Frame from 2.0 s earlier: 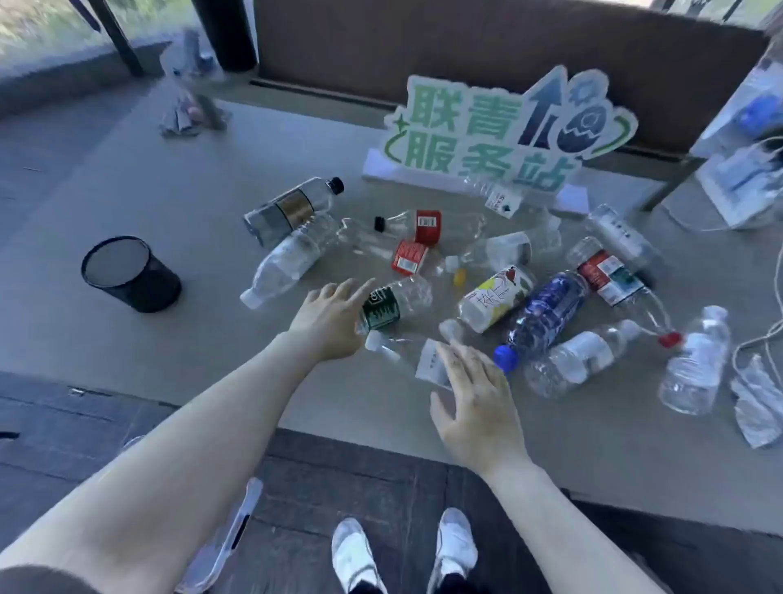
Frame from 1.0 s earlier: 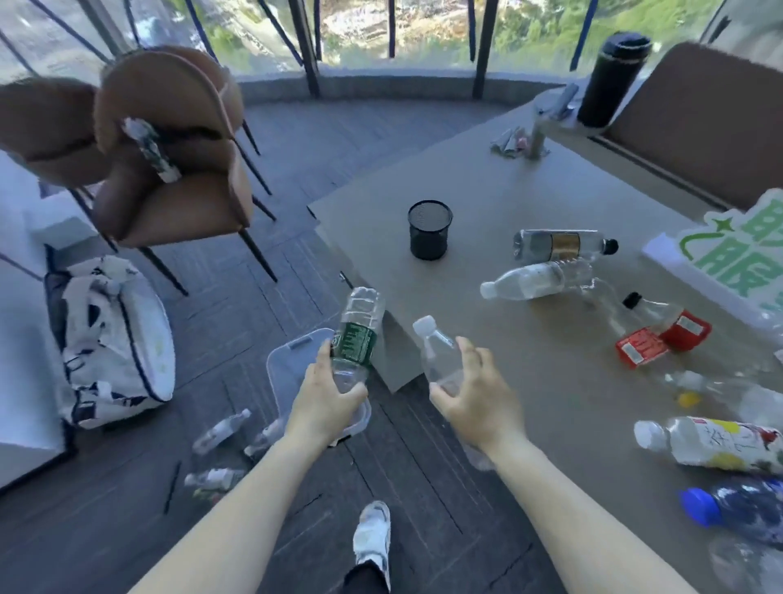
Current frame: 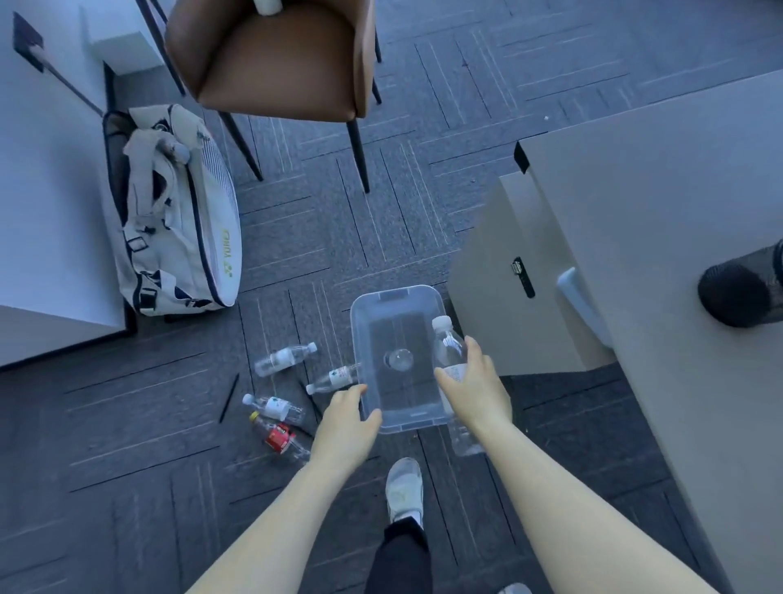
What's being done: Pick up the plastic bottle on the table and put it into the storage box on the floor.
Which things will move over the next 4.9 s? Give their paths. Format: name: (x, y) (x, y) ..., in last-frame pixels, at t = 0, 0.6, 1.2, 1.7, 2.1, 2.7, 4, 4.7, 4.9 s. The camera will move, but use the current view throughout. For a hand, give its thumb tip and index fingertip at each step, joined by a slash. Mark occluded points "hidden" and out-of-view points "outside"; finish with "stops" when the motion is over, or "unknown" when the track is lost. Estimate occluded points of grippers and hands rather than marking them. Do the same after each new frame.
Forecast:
green-label water bottle: (398, 391) (386, 343) stops
clear bottle with white label and white cap: (455, 385) (426, 363) stops
clear water bottle with white and red label: outside outside outside outside outside outside (477, 403) (417, 367) (417, 367)
gold-label bottle with black cap: outside outside outside outside outside outside (390, 387) stops
left hand: (376, 404)/(366, 378) (404, 368)/(400, 337) outside outside outside outside (379, 381)/(355, 359) (371, 372)/(368, 351) (413, 358)/(413, 335)
right hand: (441, 366)/(470, 335) (466, 382)/(478, 350) outside outside outside outside (463, 391)/(498, 356) (424, 372)/(445, 348) (465, 386)/(480, 356)

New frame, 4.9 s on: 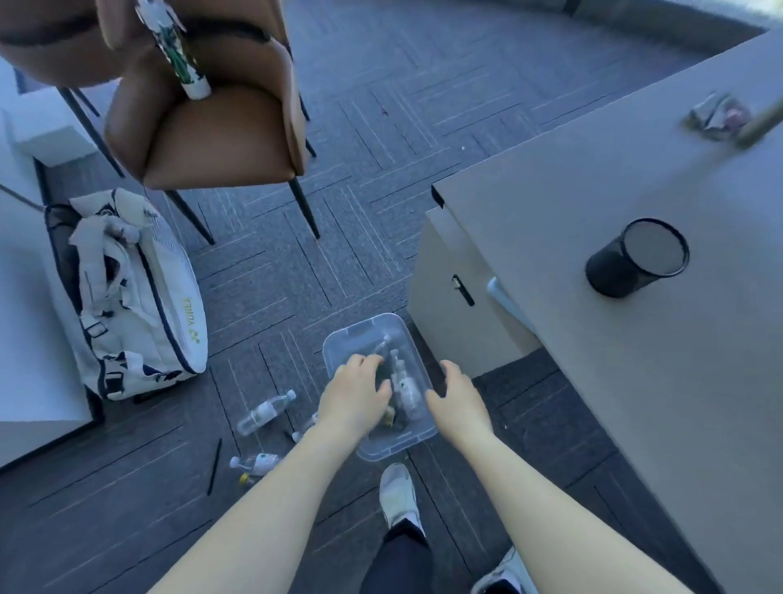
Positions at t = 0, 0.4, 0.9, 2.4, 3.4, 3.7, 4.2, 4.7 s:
red-label cola bottle with black cap: outside outside outside (672, 303) (381, 365) stops
red-label cola bottle with yellow cap: outside outside outside outside (450, 400) (421, 380) (392, 403) (392, 403)
left hand: (384, 375)/(380, 355) (656, 369)/(655, 345) outside outside (359, 398)/(352, 395) (358, 393)/(351, 382) (368, 381)/(362, 370) (623, 396)/(617, 369)
right hand: (431, 388)/(440, 362) (768, 432)/(775, 401) outside outside (439, 402)/(465, 367) (401, 382)/(427, 352) (411, 390)/(422, 364) (676, 449)/(676, 419)

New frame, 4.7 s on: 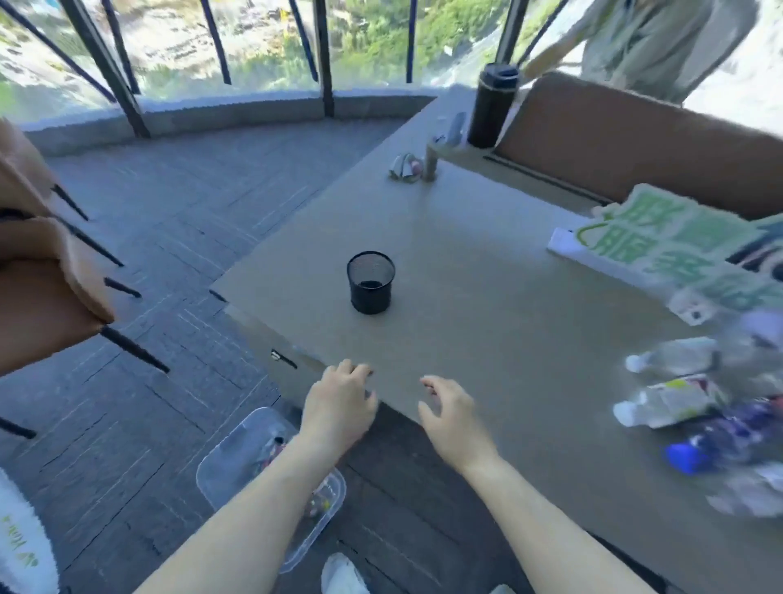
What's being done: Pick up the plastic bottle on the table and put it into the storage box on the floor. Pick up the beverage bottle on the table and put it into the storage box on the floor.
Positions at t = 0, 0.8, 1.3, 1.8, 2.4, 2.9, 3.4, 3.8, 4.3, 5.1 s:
yellow and white label drink bottle: (670, 402) (670, 402) (676, 399) (653, 404) (395, 362) (241, 479) (270, 450) stops
blue bottle with blue cap: (728, 436) (713, 429) (764, 443) outside (519, 384) (316, 478) (289, 482) (266, 474) hidden hidden
left hand: (371, 386)/(368, 368) (667, 424)/(657, 406) (714, 396)/(700, 375) (707, 431)/(708, 370) (457, 404)/(413, 351) (240, 491)/(191, 480) (205, 525)/(197, 516) (205, 512)/(197, 500) (214, 473)/(210, 458) (648, 413)/(645, 391)
right hand: (422, 405)/(421, 383) (733, 413)/outside outside outside (525, 402)/(547, 335) (291, 493)/(300, 426) (254, 490)/(270, 436) (236, 480)/(258, 433) (275, 467)/(279, 445) (773, 473)/outside

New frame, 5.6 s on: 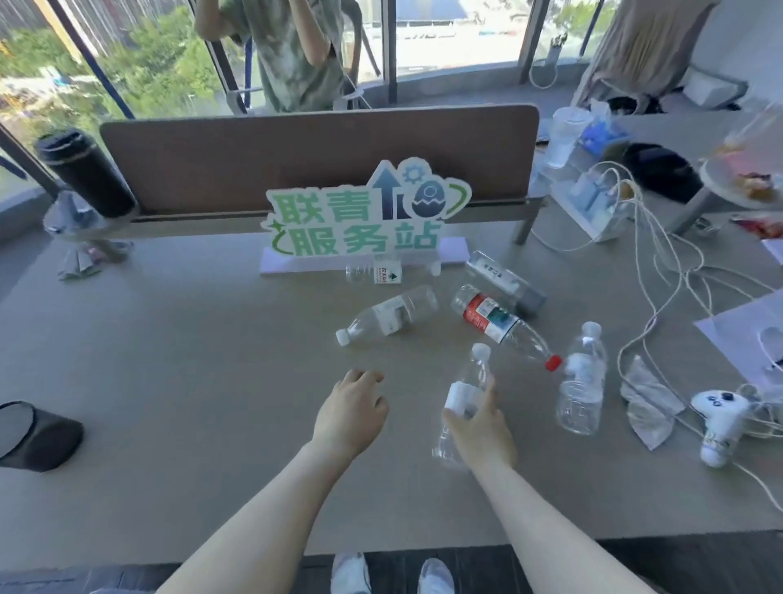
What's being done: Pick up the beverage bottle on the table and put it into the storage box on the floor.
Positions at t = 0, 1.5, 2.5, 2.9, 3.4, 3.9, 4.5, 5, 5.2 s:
clear bottle with white label and white cap: (390, 315) (42, 496) outside outside stops
clear bottle with white label and white cap: (464, 402) (176, 452) outside outside outside hidden hidden hidden hidden
left hand: (376, 393)/(379, 371) (84, 491)/(42, 498) outside outside outside outside (247, 443)/(250, 422) (432, 353)/(431, 339) (422, 336)/(421, 325)
right hand: (451, 410)/(490, 369) (154, 490)/(167, 394) outside outside outside outside (342, 419)/(347, 384) (493, 335)/(510, 300) (476, 335)/(498, 302)

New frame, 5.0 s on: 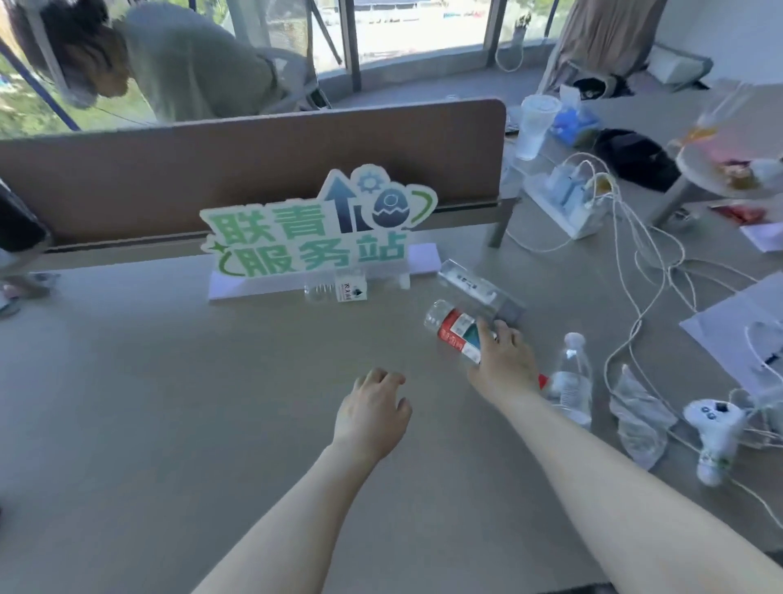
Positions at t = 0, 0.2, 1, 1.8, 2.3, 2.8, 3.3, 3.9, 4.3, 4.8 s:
red-label water bottle with red cap: (471, 339) (458, 344) (429, 347) (154, 499) outside outside outside outside stops
clear bottle with white label and green logo: (352, 288) (352, 288) (351, 309) outside outside outside outside stops
left hand: (402, 392)/(401, 372) (390, 370)/(390, 354) (359, 329)/(348, 301) outside outside outside outside outside outside outside
right hand: (470, 360)/(486, 318) (452, 359)/(473, 319) (414, 362)/(446, 333) (113, 577)/(118, 485) outside outside outside outside outside outside/(204, 543)

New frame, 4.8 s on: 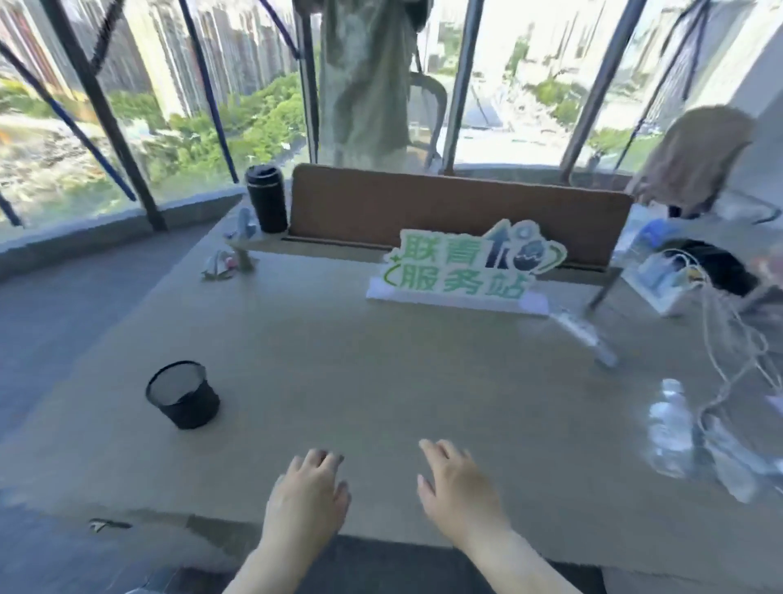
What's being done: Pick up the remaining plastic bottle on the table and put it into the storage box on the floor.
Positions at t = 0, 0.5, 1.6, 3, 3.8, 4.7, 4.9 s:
clear ribbed bottle with white label: (670, 429) (679, 412) (677, 426) outside outside outside outside
straight clear bottle with gray cap: (585, 337) (585, 337) (584, 336) outside outside outside outside
left hand: (343, 487)/(341, 468) (580, 403)/(573, 387) (584, 351)/(602, 333) outside outside outside outside
right hand: (419, 465)/(419, 428) (669, 423)/(687, 397) (669, 423)/(708, 408) outside/(139, 579) outside outside outside

